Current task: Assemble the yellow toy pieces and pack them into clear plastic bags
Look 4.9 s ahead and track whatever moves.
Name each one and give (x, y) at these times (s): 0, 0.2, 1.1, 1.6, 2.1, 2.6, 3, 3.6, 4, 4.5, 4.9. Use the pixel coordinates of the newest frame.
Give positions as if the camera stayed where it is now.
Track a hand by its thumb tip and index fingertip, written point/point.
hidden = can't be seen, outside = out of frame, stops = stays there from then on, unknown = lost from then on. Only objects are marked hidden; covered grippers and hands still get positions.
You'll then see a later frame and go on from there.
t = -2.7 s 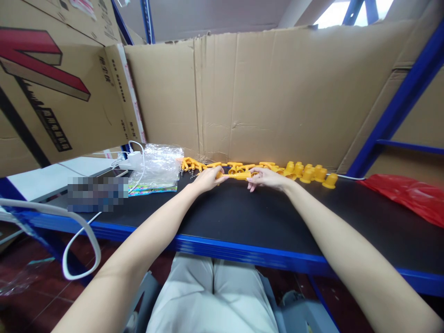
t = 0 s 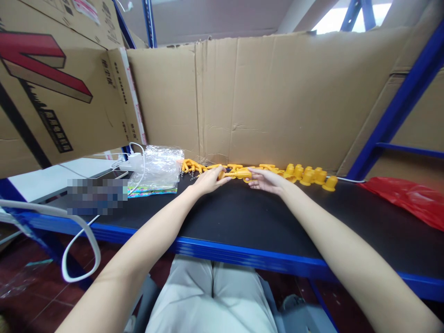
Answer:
yellow plastic corkscrew assembly: (239, 173) (249, 167) (285, 169) stops
yellow bell-shaped plastic sleeve: (307, 176) (307, 176) hidden hidden (308, 175) (304, 182) (271, 187) (248, 184) (244, 183) (246, 182) (249, 178)
left hand: (231, 179)/(227, 170) (230, 178)/(227, 164) (227, 178)/(226, 172) (227, 178)/(226, 172) (226, 179)/(225, 173) (203, 177)/(209, 171) (206, 176)/(213, 170) (216, 171)/(220, 169) (216, 175)/(218, 170) (212, 171)/(215, 166) (218, 166)/(218, 163)
right hand: (248, 169)/(245, 174) (263, 160)/(262, 165) (286, 173)/(290, 167) (286, 174)/(286, 167) (307, 180)/(309, 170) (301, 178)/(301, 176) (271, 185)/(269, 181) (245, 191)/(245, 183) (242, 190)/(245, 186) (244, 188)/(244, 184) (251, 182)/(250, 182)

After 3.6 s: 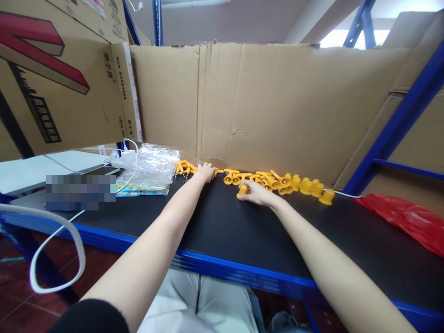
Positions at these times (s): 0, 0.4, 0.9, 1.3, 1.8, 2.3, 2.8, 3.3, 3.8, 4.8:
yellow bell-shaped plastic sleeve: (243, 191) (239, 190) (240, 188) (244, 185) (240, 186) (237, 185) (237, 184) (238, 181) stops
yellow T-handle with metal spiral: (211, 172) (211, 172) (212, 172) (213, 171) (217, 180) (218, 183) (219, 181) (218, 180) stops
left hand: (212, 175)/(216, 173) (212, 179)/(214, 174) (207, 174)/(210, 170) (213, 170)/(214, 167) (212, 182)/(214, 179) (215, 188)/(217, 180) (215, 186)/(217, 178) (216, 185)/(219, 177) (222, 184)/(218, 176) (221, 176)/(216, 176)
right hand: (239, 198)/(240, 190) (236, 197)/(239, 193) (238, 194)/(239, 190) (246, 190)/(245, 189) (241, 191)/(238, 184) (236, 188)/(233, 182) (241, 179)/(241, 189) (242, 186)/(242, 185) (243, 180)/(240, 184) (241, 183)/(240, 182)

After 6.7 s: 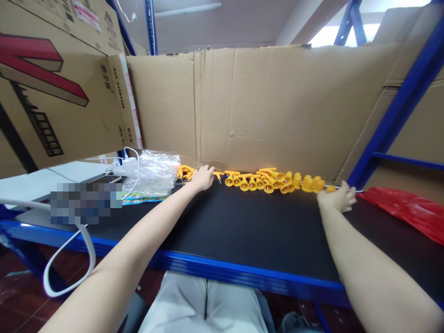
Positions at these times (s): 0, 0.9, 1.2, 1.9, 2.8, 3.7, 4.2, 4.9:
yellow bell-shaped plastic sleeve: (331, 190) (330, 188) (322, 174) (244, 191) (242, 192) (237, 187) stops
yellow T-handle with metal spiral: (217, 174) (207, 185) (203, 190) (217, 187) (215, 189) (216, 184) stops
left hand: (214, 174)/(215, 170) (220, 166)/(219, 167) (221, 179)/(220, 181) (223, 194)/(221, 183) (212, 193)/(215, 189) (216, 190)/(217, 185) (220, 192)/(219, 186) (224, 186)/(219, 184)
right hand: (323, 189)/(339, 180) (320, 189)/(325, 189) (311, 176)/(318, 173) (245, 198)/(243, 192) (245, 197)/(245, 188) (241, 184)/(242, 189) (243, 188)/(241, 186) (244, 183)/(242, 189)

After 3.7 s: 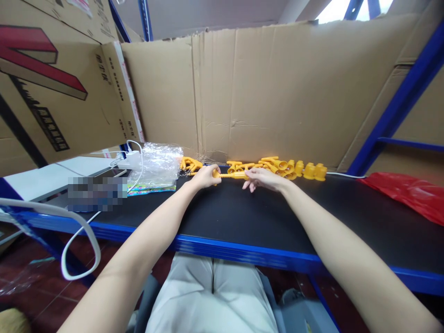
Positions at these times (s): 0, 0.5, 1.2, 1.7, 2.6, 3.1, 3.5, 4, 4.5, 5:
yellow bell-shaped plastic sleeve: (241, 175) (241, 177) (242, 174) (241, 175) (242, 174) (243, 174) (244, 173) (241, 172) (242, 172) (248, 165)
yellow T-handle with metal spiral: (219, 174) (221, 176) (220, 173) (221, 174) (221, 173) (222, 173) (223, 172) (222, 172) (222, 171) (225, 166)
left hand: (219, 180)/(220, 175) (223, 182)/(222, 176) (227, 176)/(222, 174) (228, 176)/(222, 174) (229, 176)/(223, 173) (229, 177)/(223, 171) (231, 177)/(224, 169) (230, 177)/(223, 169) (230, 177)/(222, 168) (232, 174)/(226, 157)
right hand: (244, 173)/(245, 178) (245, 177)/(244, 175) (247, 171)/(244, 178) (246, 171)/(245, 179) (246, 170)/(248, 182) (245, 166)/(251, 179) (246, 166)/(254, 178) (246, 166)/(242, 177) (244, 166)/(240, 174) (252, 158)/(251, 165)

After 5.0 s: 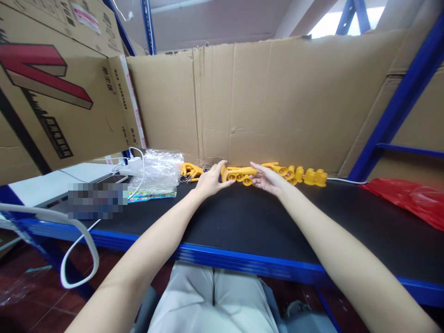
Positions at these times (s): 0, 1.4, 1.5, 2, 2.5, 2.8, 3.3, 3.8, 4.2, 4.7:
yellow bell-shaped plastic sleeve: (310, 177) (310, 177) (309, 177) (303, 176) (299, 176) (303, 180) (304, 185) (301, 193) (260, 188) (247, 185)
yellow T-handle with metal spiral: hidden (197, 173) (197, 173) (197, 173) (197, 173) (200, 174) (202, 176) (205, 171) (211, 169) (215, 172)
left hand: (233, 181)/(227, 164) (225, 183)/(226, 181) (225, 182)/(225, 182) (227, 185)/(227, 186) (227, 186)/(227, 187) (205, 175)/(207, 169) (199, 185)/(203, 179) (203, 174)/(202, 171) (215, 167)/(213, 169) (220, 172)/(222, 173)
right hand: (252, 164)/(251, 171) (279, 164)/(279, 158) (294, 161)/(294, 155) (302, 179)/(298, 169) (301, 175)/(295, 171) (304, 175)/(304, 176) (301, 185)/(304, 181) (295, 190)/(297, 189) (255, 192)/(261, 186) (246, 191)/(247, 187)

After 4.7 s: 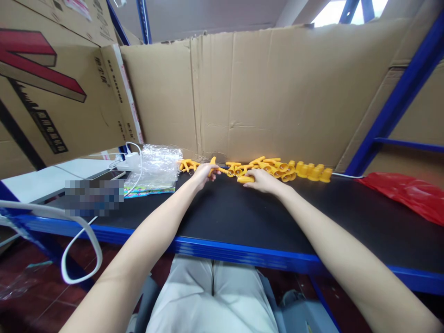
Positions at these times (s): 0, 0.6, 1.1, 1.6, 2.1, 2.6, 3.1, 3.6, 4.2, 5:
yellow bell-shaped plastic sleeve: (246, 179) (242, 180) (241, 176) (241, 176) (239, 177) (240, 175) (240, 175) (241, 174) (245, 169) (257, 163)
yellow T-handle with metal spiral: (214, 166) (219, 172) (220, 176) (221, 177) (221, 177) (221, 176) (221, 176) (223, 174) (226, 170) (247, 163)
left hand: (219, 167)/(220, 168) (224, 173)/(224, 170) (221, 182)/(222, 176) (226, 182)/(224, 177) (226, 177)/(224, 178) (227, 176)/(224, 177) (227, 176)/(224, 177) (229, 179)/(226, 175) (231, 178)/(229, 166) (219, 177)/(219, 177)
right hand: (245, 185)/(245, 182) (240, 183)/(238, 179) (243, 182)/(240, 171) (245, 169)/(245, 183) (243, 177)/(243, 179) (245, 176)/(246, 177) (245, 174)/(244, 177) (246, 170)/(246, 181) (249, 163)/(249, 171) (251, 169)/(256, 165)

